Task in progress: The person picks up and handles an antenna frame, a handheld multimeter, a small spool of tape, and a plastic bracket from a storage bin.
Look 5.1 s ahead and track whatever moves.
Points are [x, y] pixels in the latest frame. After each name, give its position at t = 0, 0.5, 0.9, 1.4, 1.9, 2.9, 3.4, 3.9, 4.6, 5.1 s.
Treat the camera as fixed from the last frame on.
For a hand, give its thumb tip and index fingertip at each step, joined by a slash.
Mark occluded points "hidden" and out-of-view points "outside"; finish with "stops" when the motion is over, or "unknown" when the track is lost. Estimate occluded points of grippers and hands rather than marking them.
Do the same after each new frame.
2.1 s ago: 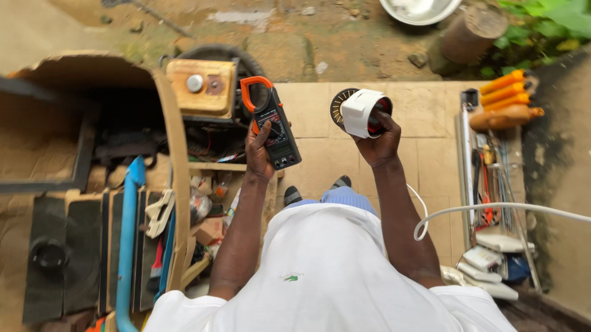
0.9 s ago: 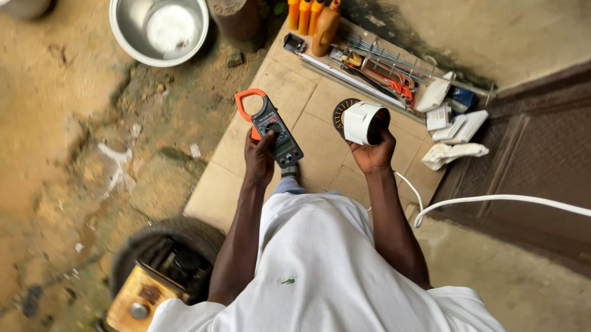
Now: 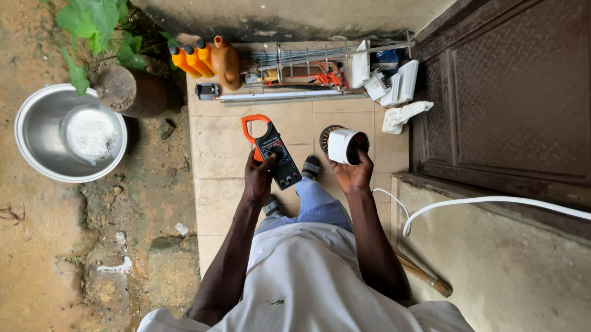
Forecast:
black and orange clamp multimeter: [272, 153] [277, 112] [241, 96] [238, 97] [244, 89] [246, 84] stops
white spool with red core: [344, 146] [342, 99] [298, 102] [275, 101] [272, 93] [264, 98] [263, 107] stops
left hand: [273, 155]/[269, 144] [277, 118]/[274, 110] [244, 107]/[242, 95] [241, 106]/[234, 99] [245, 97]/[241, 94] [245, 93]/[241, 90] [253, 101]/[258, 107] [259, 112]/[261, 114] [256, 115]/[259, 118] [225, 100]/[233, 96]
right hand: [361, 146]/[350, 137] [356, 97]/[347, 90] [308, 100]/[301, 95] [283, 97]/[279, 97] [277, 89]/[274, 90] [265, 95]/[265, 96] [262, 104]/[264, 101] [272, 111]/[275, 110] [278, 122]/[280, 121] [266, 94]/[264, 91]

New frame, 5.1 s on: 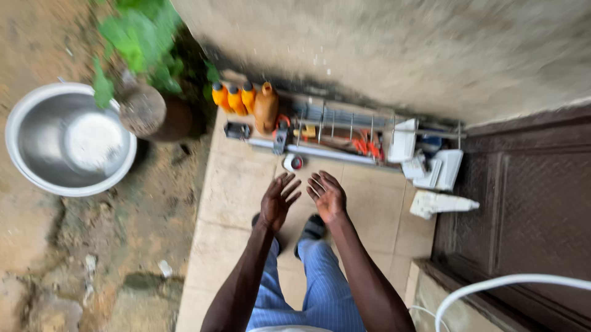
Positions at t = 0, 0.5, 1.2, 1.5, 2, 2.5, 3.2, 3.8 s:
left hand: [278, 180]/[286, 173] [240, 210]/[253, 189] outside outside outside outside outside outside
right hand: [325, 179]/[322, 173] [347, 191]/[340, 182] [328, 247]/[317, 245] outside outside outside outside outside

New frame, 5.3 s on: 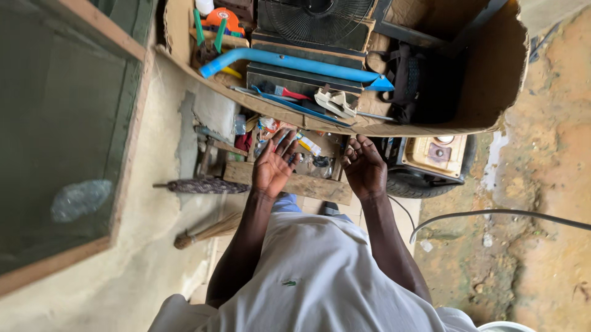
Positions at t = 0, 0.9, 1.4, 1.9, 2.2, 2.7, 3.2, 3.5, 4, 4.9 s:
flat blue bracket: [297, 107] [297, 107] [297, 107] [295, 94] [277, 60] [270, 101] [269, 101] [271, 101] [272, 102] [276, 104]
thin white rod: hidden hidden hidden hidden hidden hidden hidden [274, 40] [265, 104] [276, 111]
left hand: [269, 143]/[283, 131] [268, 90]/[278, 86] [275, 97]/[278, 89] [279, 95]/[285, 87] [278, 93]/[282, 85] [267, 93]/[281, 91] stops
right hand: [366, 147]/[362, 139] [327, 98]/[327, 92] [320, 116]/[316, 111] [319, 108]/[323, 113] [306, 91]/[308, 94] [307, 99]/[306, 97] [300, 117]/[301, 114] [305, 82]/[305, 77] [337, 89]/[338, 89] [362, 124]/[360, 111]

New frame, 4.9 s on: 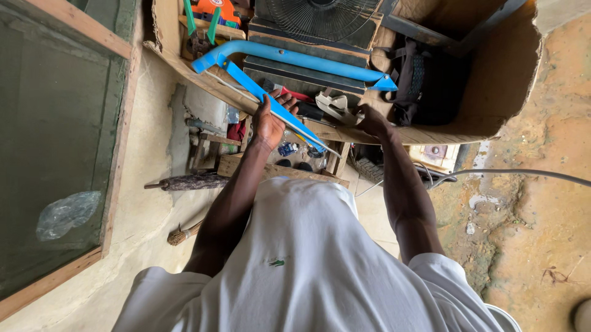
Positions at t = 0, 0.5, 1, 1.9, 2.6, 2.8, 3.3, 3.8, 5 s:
flat blue bracket: [274, 106] [272, 107] [271, 103] [275, 94] [281, 98] [286, 104] [295, 124] [296, 151] outside
thin white rod: [274, 113] [273, 116] [274, 113] [270, 97] [273, 77] [281, 85] [287, 108] [297, 142] outside
long grey metal rod: [309, 105] [308, 109] [329, 94] [243, 75] [274, 63] [293, 66] [282, 85] [280, 126] outside
left hand: [263, 96]/[279, 91] [262, 98]/[279, 94] [263, 97]/[279, 92] [259, 88]/[279, 82] [291, 98]/[292, 86] [296, 103]/[297, 92] [312, 127]/[311, 116] [302, 145]/[305, 133] [418, 313]/[426, 314]
right hand: [362, 124]/[361, 110] [358, 127]/[360, 115] [369, 98]/[373, 98] [318, 124]/[318, 119] [311, 122]/[308, 116] [317, 126]/[315, 131] [315, 152]/[316, 144] [317, 188]/[321, 182] outside

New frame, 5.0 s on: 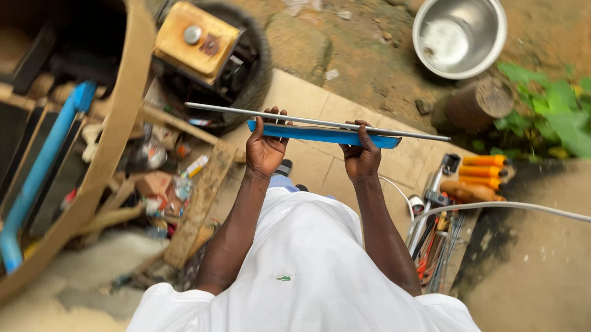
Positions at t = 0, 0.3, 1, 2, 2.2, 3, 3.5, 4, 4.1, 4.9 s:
flat blue bracket: [323, 136] [364, 127] [408, 197] [472, 274] [489, 283] [460, 274] [440, 259] [438, 260] [444, 261] [453, 262]
thin white rod: [319, 127] [374, 117] [434, 220] [498, 307] [515, 318] [474, 297] [450, 277] [447, 275] [452, 277] hidden
long grey metal rod: [318, 122] [368, 112] [421, 189] [495, 279] [514, 293] [482, 282] [457, 262] [456, 263] [466, 267] [546, 301]
left hand: [258, 118]/[267, 109] [316, 79]/[326, 77] [414, 139]/[422, 140] [517, 238]/[516, 238] [539, 249]/[539, 251] [493, 254]/[491, 257] [462, 238]/[461, 242] [459, 236]/[453, 239] [462, 236]/[456, 240] [508, 263]/[501, 270]
right hand: [364, 126]/[360, 121] [413, 136]/[408, 129] [442, 233]/[445, 226] [497, 318]/[499, 317] [514, 324]/[515, 322] [473, 314]/[470, 306] [452, 291]/[449, 284] [449, 289]/[444, 283] [447, 290]/[443, 283] [487, 318]/[487, 310]

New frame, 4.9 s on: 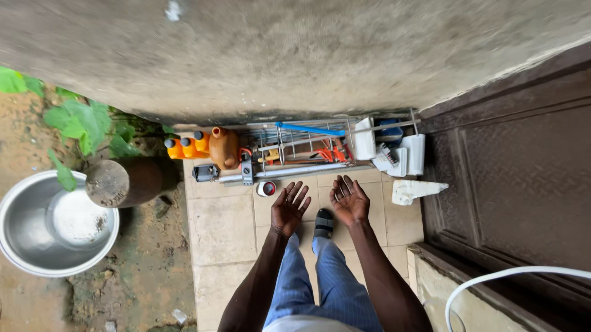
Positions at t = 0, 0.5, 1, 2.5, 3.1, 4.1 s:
left hand: [281, 191]/[292, 184] [245, 201]/[258, 189] [241, 255]/[246, 230] outside outside outside
right hand: [355, 182]/[344, 178] [367, 177]/[353, 170] [369, 160]/[352, 161] outside outside outside

